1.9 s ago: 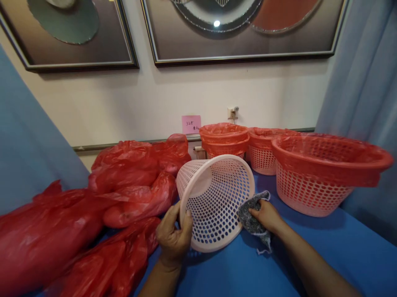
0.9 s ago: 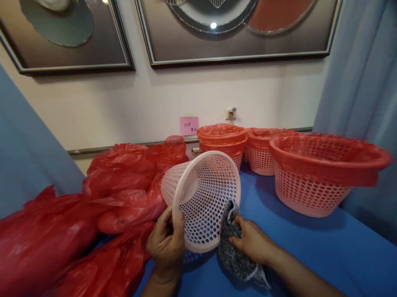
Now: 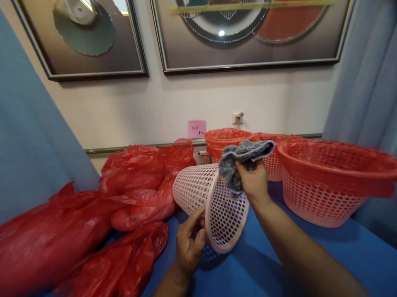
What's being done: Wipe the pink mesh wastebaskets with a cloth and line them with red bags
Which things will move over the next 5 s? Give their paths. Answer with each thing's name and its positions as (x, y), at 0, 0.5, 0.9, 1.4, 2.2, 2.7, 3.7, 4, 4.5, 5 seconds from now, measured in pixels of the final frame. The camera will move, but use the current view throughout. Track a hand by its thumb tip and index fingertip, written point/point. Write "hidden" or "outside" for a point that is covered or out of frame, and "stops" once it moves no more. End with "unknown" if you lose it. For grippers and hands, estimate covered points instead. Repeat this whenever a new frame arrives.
pink mesh wastebasket: (211, 202) (212, 192) (218, 199) (218, 204) (218, 205) (219, 198) (220, 201) (220, 197) (221, 200) (223, 196)
gray cleaning cloth: (239, 163) (206, 246) (228, 266) (240, 202) (247, 188) (218, 239) (225, 218) (222, 215) (231, 222) (204, 194)
left hand: (205, 231)/(210, 208) (188, 226)/(204, 211) (205, 217)/(200, 204) (204, 218)/(200, 205) (204, 218)/(203, 206) (202, 218)/(201, 206) (211, 222)/(208, 209) (211, 222)/(209, 210) (210, 222)/(208, 209) (210, 220)/(209, 213)
right hand: (235, 161)/(243, 151) (220, 251)/(198, 239) (243, 265)/(225, 263) (252, 212)/(242, 198) (254, 188)/(248, 181) (226, 241)/(213, 230) (234, 227)/(227, 226) (222, 216)/(215, 213) (242, 210)/(237, 210) (209, 209)/(196, 207)

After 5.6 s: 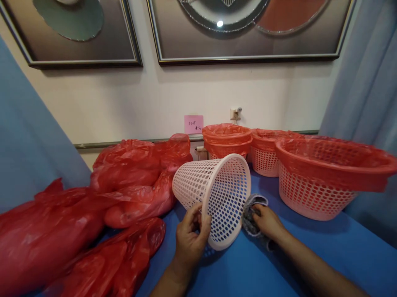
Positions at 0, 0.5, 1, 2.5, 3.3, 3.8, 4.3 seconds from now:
pink mesh wastebasket: (213, 196) (212, 193) (211, 190) hidden (203, 195) stops
gray cleaning cloth: (256, 219) (224, 228) (204, 264) (257, 251) outside stops
red plastic liner bag: (115, 262) (115, 262) (115, 262) (115, 262) (126, 261) (130, 270) (164, 283)
right hand: (253, 215)/(249, 213) (227, 224)/(219, 211) (230, 268)/(219, 271) (260, 222)/(258, 220) (262, 232)/(256, 225) (264, 235)/(257, 230) outside/(178, 273)

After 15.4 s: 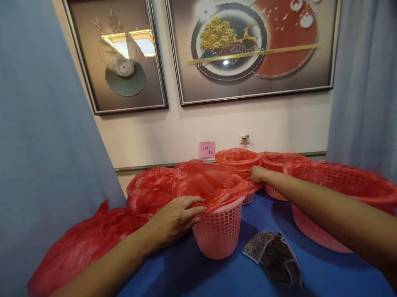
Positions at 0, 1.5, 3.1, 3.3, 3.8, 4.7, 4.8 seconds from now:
pink mesh wastebasket: (216, 221) (215, 219) (215, 222) (211, 227) (222, 230) (213, 240) (214, 240)
red plastic liner bag: (211, 186) (215, 196) (213, 211) (209, 216) (225, 207) (212, 219) (213, 219)
left hand: (199, 217)/(208, 212) (203, 185)/(202, 173) (209, 176)/(207, 174) (202, 170)/(202, 187) (191, 193)/(190, 184) (167, 227)/(166, 226) (168, 231)/(169, 229)
right hand: (240, 170)/(243, 166) (236, 191)/(229, 172) (231, 184)/(225, 178) (228, 188)/(226, 184) (241, 187)/(241, 191) (257, 210)/(258, 224) (258, 212)/(261, 224)

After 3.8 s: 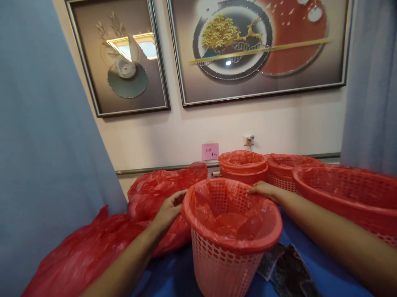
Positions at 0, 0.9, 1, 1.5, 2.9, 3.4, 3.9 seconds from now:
pink mesh wastebasket: (228, 243) (219, 257) (220, 258) (220, 258) (219, 246) (239, 220) (278, 228)
gray cleaning cloth: (287, 271) (287, 271) (287, 271) (287, 271) (287, 271) outside outside
red plastic liner bag: (231, 215) (217, 231) (218, 231) (219, 235) (215, 225) (231, 202) (272, 205)
left hand: (194, 201)/(193, 190) (168, 240)/(167, 238) (169, 244)/(169, 241) (160, 265)/(155, 249) (209, 266)/(221, 257) (227, 236)/(225, 245) (263, 226)/(263, 237)
right hand: (248, 193)/(248, 198) (269, 223)/(269, 238) (270, 226)/(273, 239) (270, 234)/(269, 227) (286, 239)/(279, 222) outside/(267, 285) outside/(242, 293)

